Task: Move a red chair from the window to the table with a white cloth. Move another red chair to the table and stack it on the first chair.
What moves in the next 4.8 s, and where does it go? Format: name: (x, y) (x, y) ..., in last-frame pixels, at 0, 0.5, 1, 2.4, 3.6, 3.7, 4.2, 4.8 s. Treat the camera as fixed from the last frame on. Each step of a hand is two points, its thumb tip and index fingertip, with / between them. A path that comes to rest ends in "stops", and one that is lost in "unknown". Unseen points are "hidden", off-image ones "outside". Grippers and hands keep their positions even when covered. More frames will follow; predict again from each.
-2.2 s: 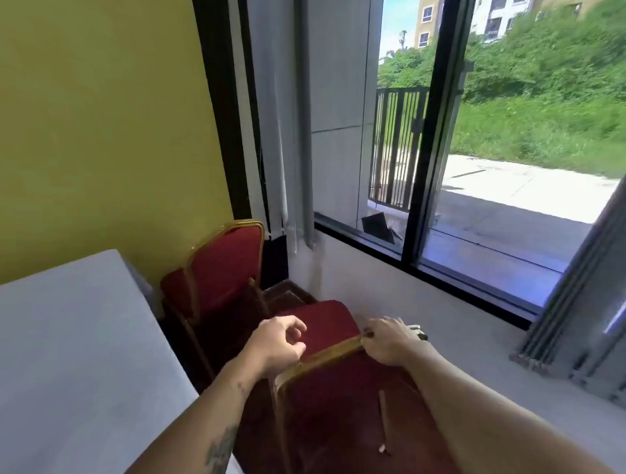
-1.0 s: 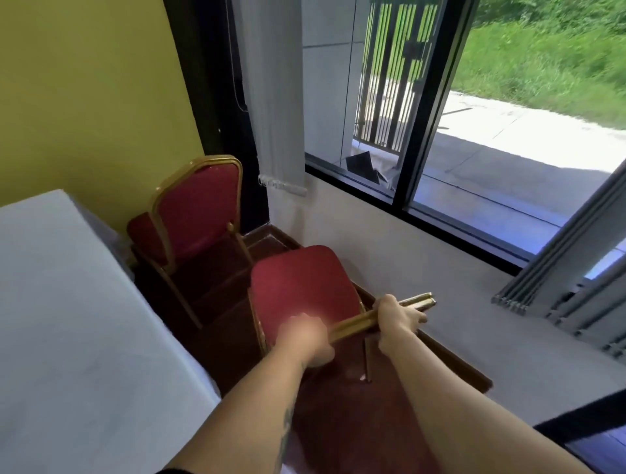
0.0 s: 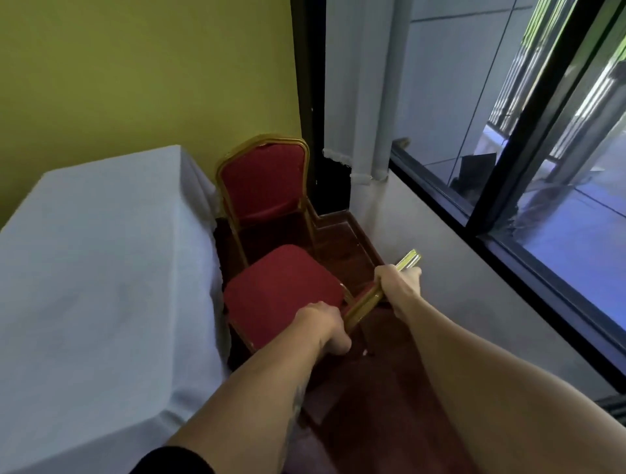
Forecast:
red chair with gold frame: (298, 298) (281, 301) (272, 297) (250, 310) (236, 291) (245, 288) (210, 294) (210, 294)
left hand: (345, 341)/(332, 325) (341, 322)/(330, 318) (351, 307)/(338, 305) (324, 258)/(306, 261) (286, 233)/(281, 239) (277, 212)/(277, 217) (276, 153)/(276, 152) (247, 155)/(243, 150)
right hand: (375, 277)/(398, 273) (358, 258)/(373, 249) (356, 245)/(367, 234) (305, 213)/(302, 210) (264, 190)/(269, 198) (275, 180)/(275, 177) (306, 132)/(304, 123) (285, 148)/(279, 137)

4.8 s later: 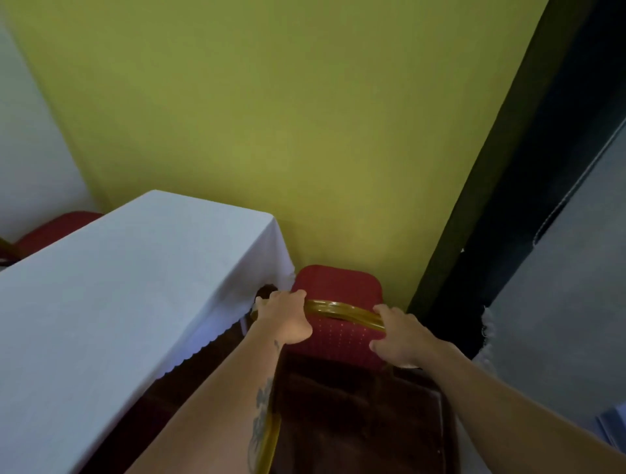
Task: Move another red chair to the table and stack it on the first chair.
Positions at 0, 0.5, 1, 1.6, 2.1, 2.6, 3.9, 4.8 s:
red chair with gold frame: (337, 318) (336, 321) (334, 340) (359, 334) (361, 338) (337, 351) (277, 320) (256, 324)
left hand: (295, 328)/(302, 304) (303, 338)/(304, 326) (345, 386)/(336, 375) (426, 382)/(414, 375) (405, 389)/(407, 386) (421, 388)/(406, 377) (328, 341)/(326, 331) (314, 327)/(307, 321)
right hand: (370, 343)/(374, 306) (393, 353)/(385, 340) (437, 368)/(427, 358) (444, 330)/(435, 340) (446, 336)/(446, 331) (434, 323)/(432, 319) (335, 276)/(336, 275) (324, 264)/(326, 273)

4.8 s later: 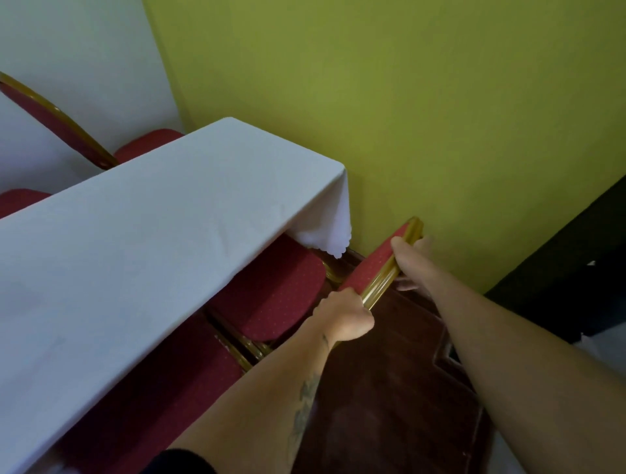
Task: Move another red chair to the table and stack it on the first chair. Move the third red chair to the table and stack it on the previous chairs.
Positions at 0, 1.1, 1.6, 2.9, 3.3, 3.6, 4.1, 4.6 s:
red chair with gold frame and white legs: (20, 200) (20, 200) (20, 200) outside outside outside outside outside
left hand: (362, 318)/(356, 305) outside outside outside outside outside outside outside
right hand: (392, 244)/(391, 255) outside outside outside outside outside outside outside

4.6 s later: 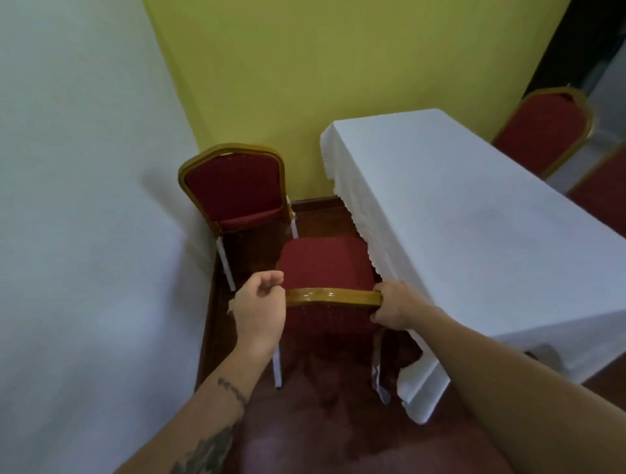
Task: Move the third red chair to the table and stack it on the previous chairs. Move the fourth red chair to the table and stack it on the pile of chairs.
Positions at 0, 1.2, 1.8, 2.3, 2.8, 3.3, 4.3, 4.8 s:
red chair with gold frame and white legs: (323, 288) (336, 295) (324, 273) (332, 258) (329, 254) (332, 250) (319, 220) (319, 220)
red chair with gold frame and white legs: (240, 200) (240, 200) (240, 200) (240, 200) (240, 200) (240, 200) (251, 192) (246, 194)
left hand: (276, 288)/(282, 275) (283, 263)/(277, 258) (280, 221)/(276, 222) (299, 199)/(295, 198) (295, 188)/(291, 190) (296, 193)/(285, 189) (227, 139)/(231, 135) (236, 152)/(237, 151)
right hand: (374, 319)/(374, 307) (317, 331)/(330, 317) (300, 293)/(312, 270) (308, 265)/(321, 234) (300, 249)/(317, 225) (302, 250)/(314, 227) (262, 155)/(266, 142) (256, 161)/(256, 151)

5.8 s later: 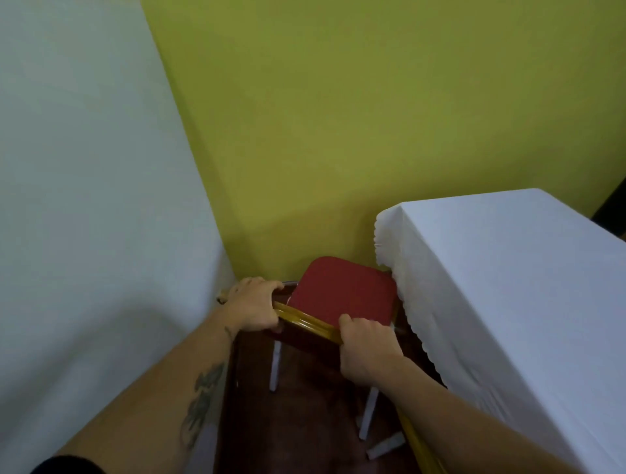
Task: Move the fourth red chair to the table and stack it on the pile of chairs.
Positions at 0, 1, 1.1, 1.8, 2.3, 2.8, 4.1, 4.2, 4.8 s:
red chair with gold frame and white legs: (328, 308) (339, 329) (341, 330) (355, 314) (356, 313) (356, 309) (372, 305) (374, 301) (383, 317)
left hand: (286, 331)/(284, 289) (275, 323)/(268, 319) (271, 318)/(266, 314) (285, 266)/(278, 264) (292, 265)/(284, 260) (291, 253)/(283, 250) (321, 255)/(315, 258) (336, 256)/(327, 261) (349, 265)/(350, 268)
right hand: (341, 350)/(342, 327) (301, 390)/(308, 362) (290, 383)/(303, 358) (270, 315)/(299, 293) (279, 310)/(298, 286) (279, 297)/(300, 273) (307, 305)/(326, 283) (326, 305)/(341, 281) (367, 364)/(385, 354)

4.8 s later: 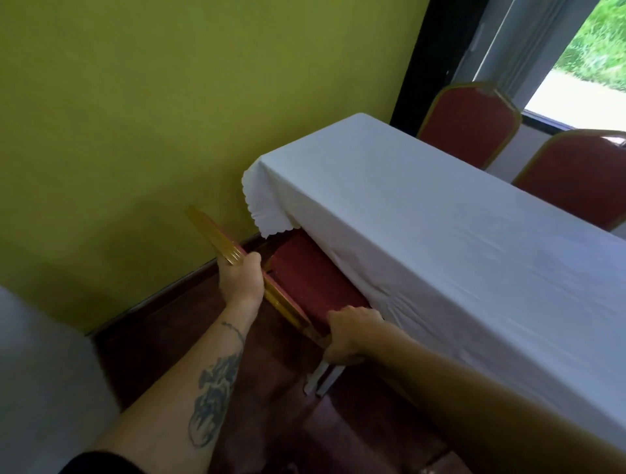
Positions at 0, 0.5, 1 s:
red chair with gold frame and white legs: (386, 371) (385, 374) (377, 357)
red chair with gold frame and white legs: (291, 283) (301, 278) (303, 270)
left hand: (255, 259)/(255, 260) (268, 253)/(262, 250) (270, 247)/(268, 247)
right hand: (327, 354)/(333, 331) (352, 343)/(358, 341) (336, 321)/(348, 318)

